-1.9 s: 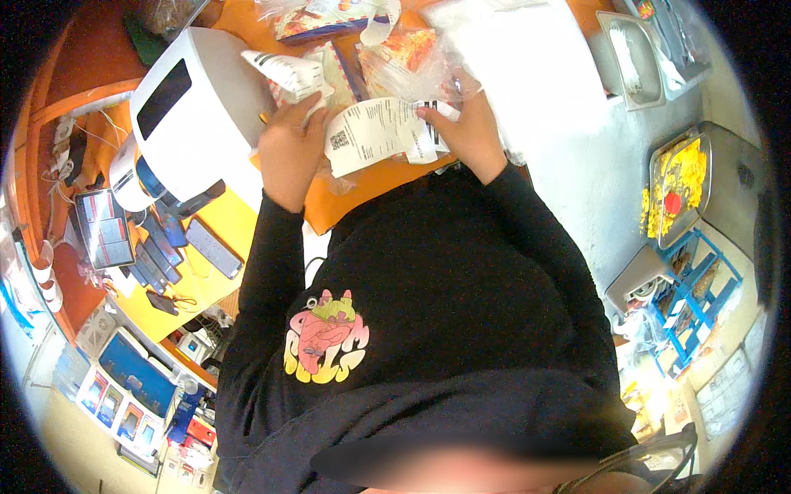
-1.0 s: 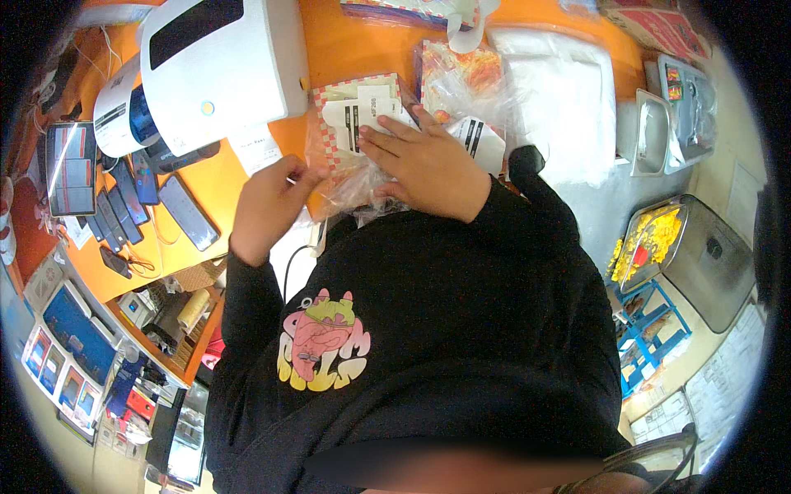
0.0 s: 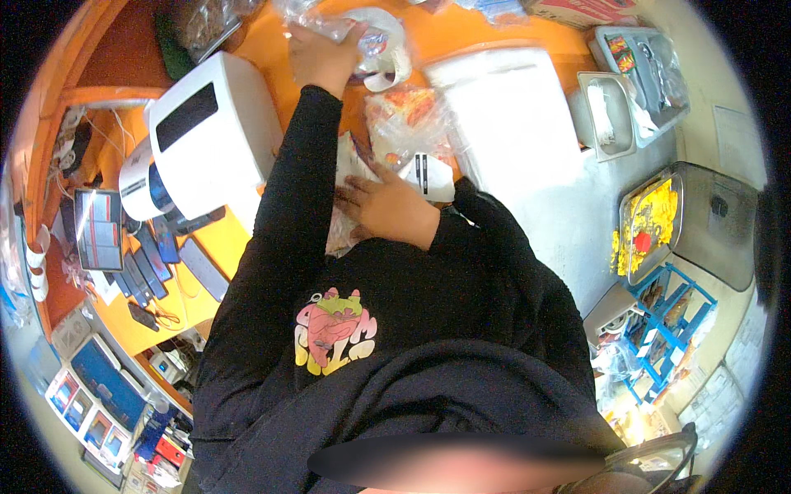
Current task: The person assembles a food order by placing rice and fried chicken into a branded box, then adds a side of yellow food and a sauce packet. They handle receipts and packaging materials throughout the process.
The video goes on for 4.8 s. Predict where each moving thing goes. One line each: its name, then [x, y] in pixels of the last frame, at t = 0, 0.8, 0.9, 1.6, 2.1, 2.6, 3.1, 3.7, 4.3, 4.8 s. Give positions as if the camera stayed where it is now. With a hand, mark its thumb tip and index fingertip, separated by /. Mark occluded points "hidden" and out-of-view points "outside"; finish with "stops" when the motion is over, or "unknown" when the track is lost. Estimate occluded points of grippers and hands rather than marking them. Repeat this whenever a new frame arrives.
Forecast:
bagged checkered food box with receipt: [350, 185] [352, 255] [352, 255] [352, 255] [351, 192] [334, 186] [362, 168] [352, 18] [327, 16] [327, 16]
bagged orange-patterned food box with receipt: [410, 133] hidden hidden [408, 140] [392, 137] [379, 128] [361, 93] stops
bagged purple-edged food box with receipt: [358, 40] [355, 85] [355, 88] hidden hidden hidden hidden hidden hidden hidden
long order receipt with QR code: [136, 179] [136, 179] [136, 179] [136, 179] [136, 179] [136, 179] [136, 179] [136, 179] [136, 179] [215, 212]
left hand: [354, 30]/[307, 29] [246, 62]/[273, 40] [220, 51]/[244, 24] unknown
right hand: [357, 229]/[339, 199] [387, 206]/[406, 150] [389, 214]/[419, 160] [433, 162]/[460, 119] [408, 160]/[429, 133] [375, 87]/[361, 75] [401, 63]/[395, 37] [504, 194]/[502, 176] [409, 277]/[400, 268] [268, 264]/[270, 245]

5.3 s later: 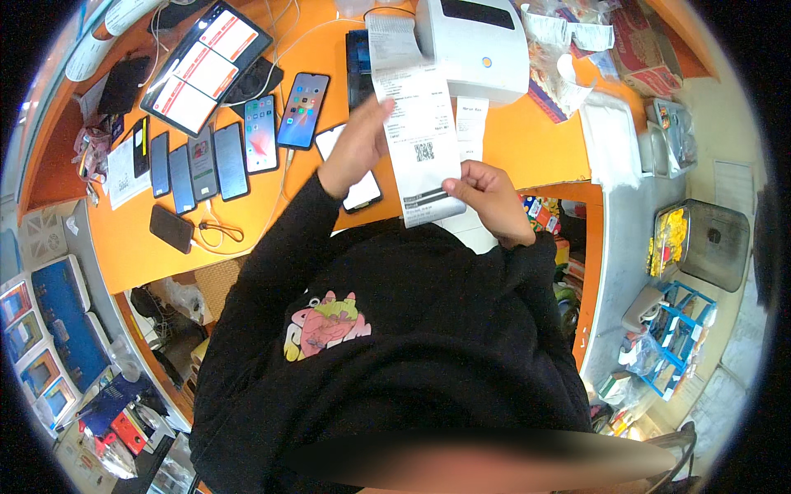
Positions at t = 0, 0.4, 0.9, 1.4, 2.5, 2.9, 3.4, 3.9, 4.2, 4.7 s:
long order receipt with QR code: [418, 146] [432, 134] [424, 135] [433, 147] [360, 115] [361, 176] [318, 166] [319, 191] [414, 201] [447, 210]
small receipt stub: hidden hidden hidden hidden hidden hidden [371, 165] [366, 159] [393, 163] [393, 163]
left hand: [384, 104]/[409, 99] [378, 49]/[417, 50] [369, 47]/[404, 58] [376, 144]/[379, 144] [293, 51]/[301, 62] [345, 113]/[340, 98] [292, 96]/[304, 111] [284, 110]/[294, 125] [370, 152]/[400, 178] [430, 197]/[427, 200]
right hand: [446, 185]/[443, 185] [463, 226]/[464, 225] [451, 231]/[450, 221] [454, 139]/[438, 130] [407, 162]/[408, 148] [383, 166]/[385, 165] [377, 144]/[376, 138] [362, 197]/[370, 131] [418, 226]/[419, 174] [450, 219]/[463, 172]

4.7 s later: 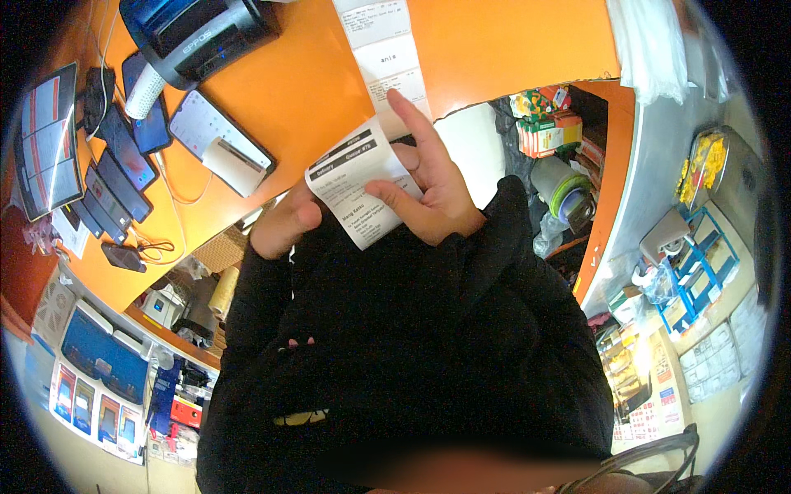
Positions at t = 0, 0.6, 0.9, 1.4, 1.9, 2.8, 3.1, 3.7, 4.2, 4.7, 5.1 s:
long order receipt with QR code: [363, 183] [317, 151] [306, 150] [429, 142] [536, 286] [604, 354] [616, 252] [635, 275] [635, 275] hidden hidden
left hand: [313, 199]/[349, 146] [239, 127]/[292, 82] [199, 127]/[277, 86] [264, 309]/[267, 268] outside [622, 358]/[647, 346] [638, 240]/[660, 235] [653, 263]/[669, 254] [527, 368]/[527, 365] [519, 323]/[520, 319] [526, 298]/[528, 295]
right hand: [372, 194]/[388, 103] [376, 219]/[409, 101] [373, 228]/[382, 122] [426, 220]/[497, 109] [507, 342]/[607, 333] [555, 385]/[588, 377] [557, 364]/[580, 358] [515, 389]/[531, 379] [471, 471]/[476, 468] [482, 348]/[475, 342] [472, 344]/[463, 339]

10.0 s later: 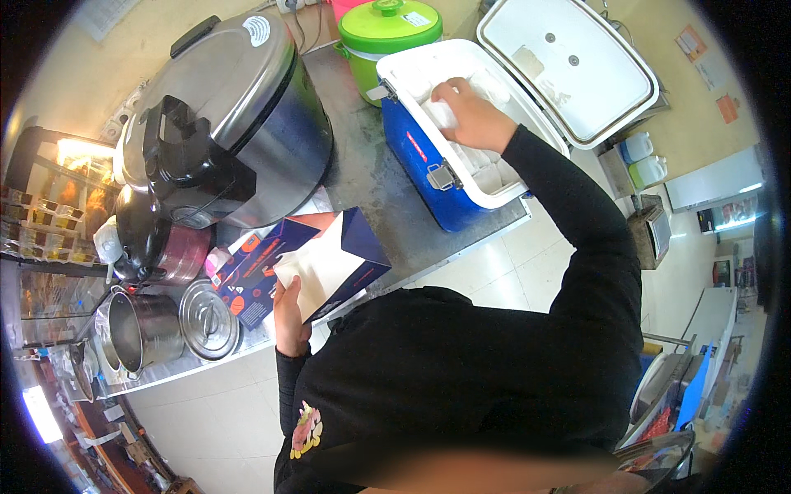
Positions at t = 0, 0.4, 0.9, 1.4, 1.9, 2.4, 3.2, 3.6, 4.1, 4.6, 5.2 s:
navy and orange Mang Katsu box: [331, 259] [334, 261] [329, 262] [206, 323] [176, 351] [203, 327] [198, 340] [190, 319] [164, 339] stops
navy and orange Mang Katsu box: [250, 277] [250, 277] [250, 277] [250, 277] [250, 277] [250, 277] [250, 277] [250, 277] [244, 293] [221, 277] [216, 293]
blue cooler lid with white underside: [569, 67] [569, 67] [569, 67] [569, 67] [553, 44] [433, 120] stops
paper-wrapped rice ball: hidden [467, 96] [469, 95] [694, 95] [693, 75] [483, 89] [195, 369] [201, 322] [184, 336] stops
paper-wrapped rice ball: [441, 114] [461, 100] [484, 84] [700, 104] [701, 82] [533, 154] [206, 367] [271, 273] [281, 269] [259, 278] [203, 360]
left hand: [296, 278]/[296, 260] [297, 277]/[297, 259] [292, 277]/[291, 259] [226, 349]/[210, 330] [190, 367]/[191, 356] [203, 339]/[207, 327] [197, 345]/[211, 336] [187, 335]/[193, 324] [251, 340]/[243, 321] [199, 314]/[198, 304] [205, 327]/[213, 313]
right hand: [446, 132]/[430, 93] [470, 113]/[484, 68] [475, 92]/[480, 72] [682, 86]/[697, 95] [664, 51]/[715, 91] [464, 147]/[566, 146] [217, 382]/[195, 348] [261, 274]/[266, 253] [270, 265]/[275, 251] [262, 280]/[250, 253] [211, 374]/[190, 332]

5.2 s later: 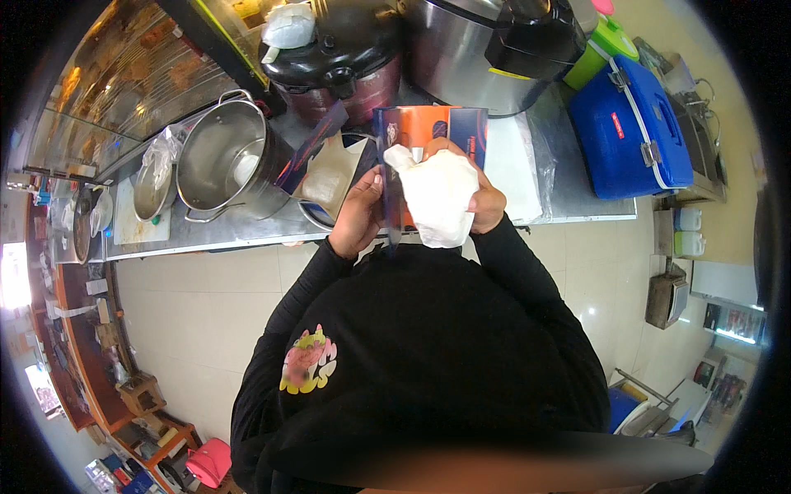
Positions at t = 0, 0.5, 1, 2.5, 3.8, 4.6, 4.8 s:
navy and orange Mang Katsu box: [328, 167] [328, 167] [328, 167] [406, 139] [168, 211] [168, 211] hidden
navy and orange Mang Katsu box: [430, 142] [390, 212] [393, 174] [186, 323] [106, 215] [83, 222] [83, 222]
paper-wrapped rice ball: [324, 182] [324, 182] hidden [412, 155] hidden hidden hidden
paper-wrapped rice ball: [439, 195] [377, 289] [402, 244] [190, 335] [106, 219] [83, 223] [83, 223]
left hand: [379, 176]/[394, 166] [369, 204]/[367, 214] [358, 223]/[355, 211] [185, 338]/[195, 322] [119, 228]/[115, 226] [146, 217]/[143, 208] [152, 218]/[147, 212]
right hand: [466, 211]/[419, 159] [406, 297]/[368, 275] [415, 252]/[383, 216] [433, 72]/[433, 70] [152, 139]/[160, 134] [134, 149]/[135, 133] [109, 154]/[123, 110]

